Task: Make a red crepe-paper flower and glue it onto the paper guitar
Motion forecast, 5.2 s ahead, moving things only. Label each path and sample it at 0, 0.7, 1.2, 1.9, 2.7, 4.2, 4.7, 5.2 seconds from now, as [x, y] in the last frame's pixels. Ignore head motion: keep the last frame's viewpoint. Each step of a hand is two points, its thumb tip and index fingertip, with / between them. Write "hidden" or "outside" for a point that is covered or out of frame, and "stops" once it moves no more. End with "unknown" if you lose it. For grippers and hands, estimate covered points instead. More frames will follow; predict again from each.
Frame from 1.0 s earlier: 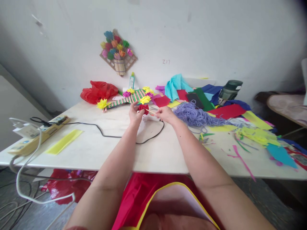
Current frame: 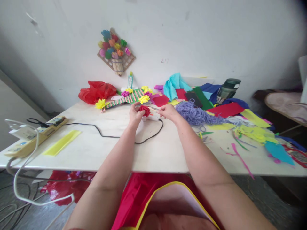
thin wooden stick: [155, 112] [156, 111] [165, 113] [157, 107] [162, 107] [151, 113] stops
left hand: [144, 111]/[140, 103] [146, 112]/[143, 105] [144, 111]/[141, 106] [142, 110]/[139, 104] [145, 115]/[146, 106] [140, 108]/[134, 107] [140, 108]/[135, 105] [141, 108]/[138, 107]
right hand: [157, 112]/[157, 114] [156, 111]/[155, 112] [154, 110]/[154, 111] [157, 108]/[156, 111] [161, 107]/[161, 108] [154, 114]/[153, 116] [154, 114]/[152, 117] [153, 113]/[152, 113]

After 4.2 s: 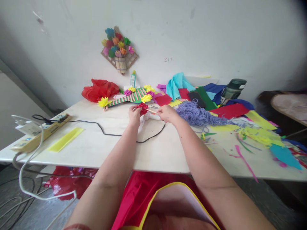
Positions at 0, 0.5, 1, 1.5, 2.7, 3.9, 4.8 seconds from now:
left hand: [142, 107]/[137, 106] [142, 106]/[138, 104] [143, 107]/[140, 106] [144, 107]/[141, 107] [145, 108]/[142, 108] [145, 108]/[142, 107] [146, 109]/[145, 107]
right hand: [157, 114]/[155, 116] [156, 113]/[155, 116] [155, 112]/[155, 113] [156, 112]/[155, 113] [155, 110]/[155, 112] [153, 109]/[153, 110] [153, 110]/[147, 106]

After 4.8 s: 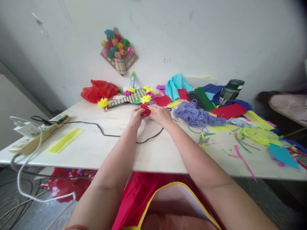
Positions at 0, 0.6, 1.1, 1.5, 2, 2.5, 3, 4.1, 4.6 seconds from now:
red crepe-paper flower: [145, 111] [145, 111] [145, 112] [143, 109] [141, 106] [145, 109] stops
thin wooden stick: hidden hidden hidden [164, 113] [155, 110] [159, 103] [154, 105] [156, 101] [169, 111]
left hand: [146, 110]/[144, 108] [145, 110]/[146, 108] [145, 110]/[145, 108] [142, 108]/[141, 107] [141, 107]/[138, 105] [145, 109]/[142, 106] [148, 110]/[145, 107] stops
right hand: [152, 110]/[147, 106] [151, 111]/[147, 110] [151, 111]/[148, 109] [153, 110]/[152, 111] [156, 112]/[155, 111] [155, 109]/[156, 109] [152, 111]/[152, 111] [159, 102]/[158, 108] [158, 111]/[159, 112]

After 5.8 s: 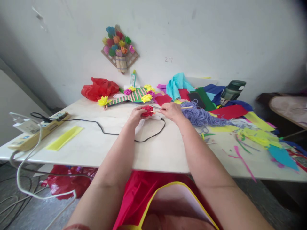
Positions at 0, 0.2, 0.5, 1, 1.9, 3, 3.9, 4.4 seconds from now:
left hand: [147, 111]/[148, 106] [148, 111]/[149, 107] [148, 111]/[149, 107] [147, 110]/[147, 106] [146, 108]/[142, 101] stops

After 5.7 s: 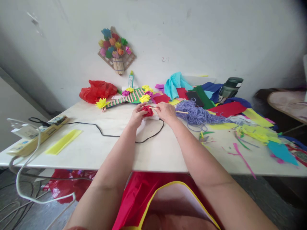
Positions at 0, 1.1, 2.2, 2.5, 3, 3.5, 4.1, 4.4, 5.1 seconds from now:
left hand: [148, 112]/[147, 104] [149, 113]/[148, 108] [150, 114]/[148, 109] [149, 114]/[149, 110] [149, 115]/[150, 110] [147, 112]/[146, 108] [146, 111]/[141, 107] [145, 111]/[141, 106] [146, 111]/[144, 105]

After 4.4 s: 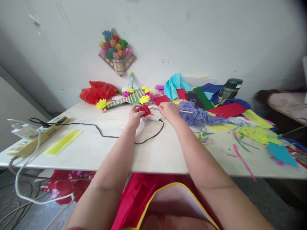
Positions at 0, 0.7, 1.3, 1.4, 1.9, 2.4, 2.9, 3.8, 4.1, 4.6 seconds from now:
left hand: [145, 112]/[140, 107] [146, 112]/[143, 106] [147, 113]/[145, 106] [147, 113]/[145, 106] [148, 114]/[147, 108] [149, 114]/[148, 109] [149, 115]/[149, 111] [148, 113]/[146, 109] [147, 113]/[146, 109] [146, 112]/[144, 107]

